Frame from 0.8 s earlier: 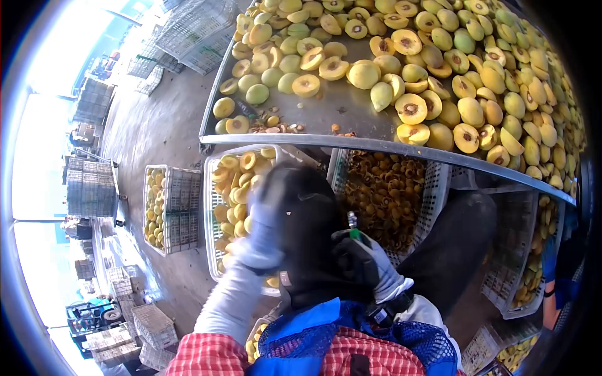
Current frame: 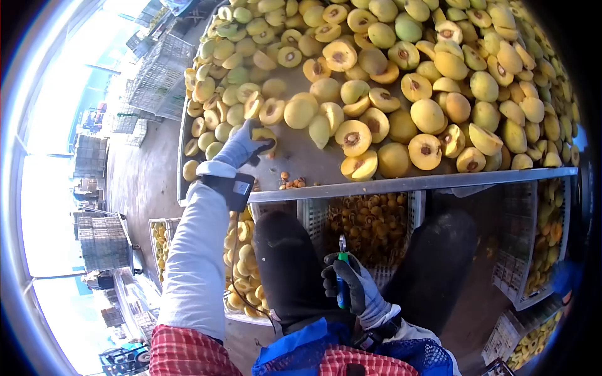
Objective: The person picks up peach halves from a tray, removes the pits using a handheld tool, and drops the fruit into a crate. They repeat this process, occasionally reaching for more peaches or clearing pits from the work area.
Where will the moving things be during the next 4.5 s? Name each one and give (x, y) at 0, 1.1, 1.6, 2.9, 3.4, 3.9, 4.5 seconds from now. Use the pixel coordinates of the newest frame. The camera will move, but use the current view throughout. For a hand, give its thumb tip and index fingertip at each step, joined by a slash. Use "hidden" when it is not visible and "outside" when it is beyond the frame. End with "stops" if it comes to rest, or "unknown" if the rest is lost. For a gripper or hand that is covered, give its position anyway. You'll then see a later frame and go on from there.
green-handled pitting tool: (342, 256) (348, 277) (345, 284) (339, 245) (337, 258) (345, 277) hidden
yellow peach half: (264, 140) (337, 269) (338, 284) hidden hidden hidden hidden
greenish-yellow peach half: (214, 150) (214, 150) (214, 150) (226, 146) (316, 240) (325, 260) (333, 263)
left hand: (272, 143)/(259, 130) (332, 258)/(336, 240) (338, 271)/(345, 250) (236, 145)/(229, 140) (303, 238)/(322, 214) (329, 258)/(331, 237) (343, 260)/(343, 246)
right hand: (343, 259)/(331, 260) (336, 291)/(340, 279) (346, 292)/(330, 305) (336, 250)/(327, 253) (325, 267)/(330, 263) (337, 285)/(337, 270) (346, 282)/(335, 280)

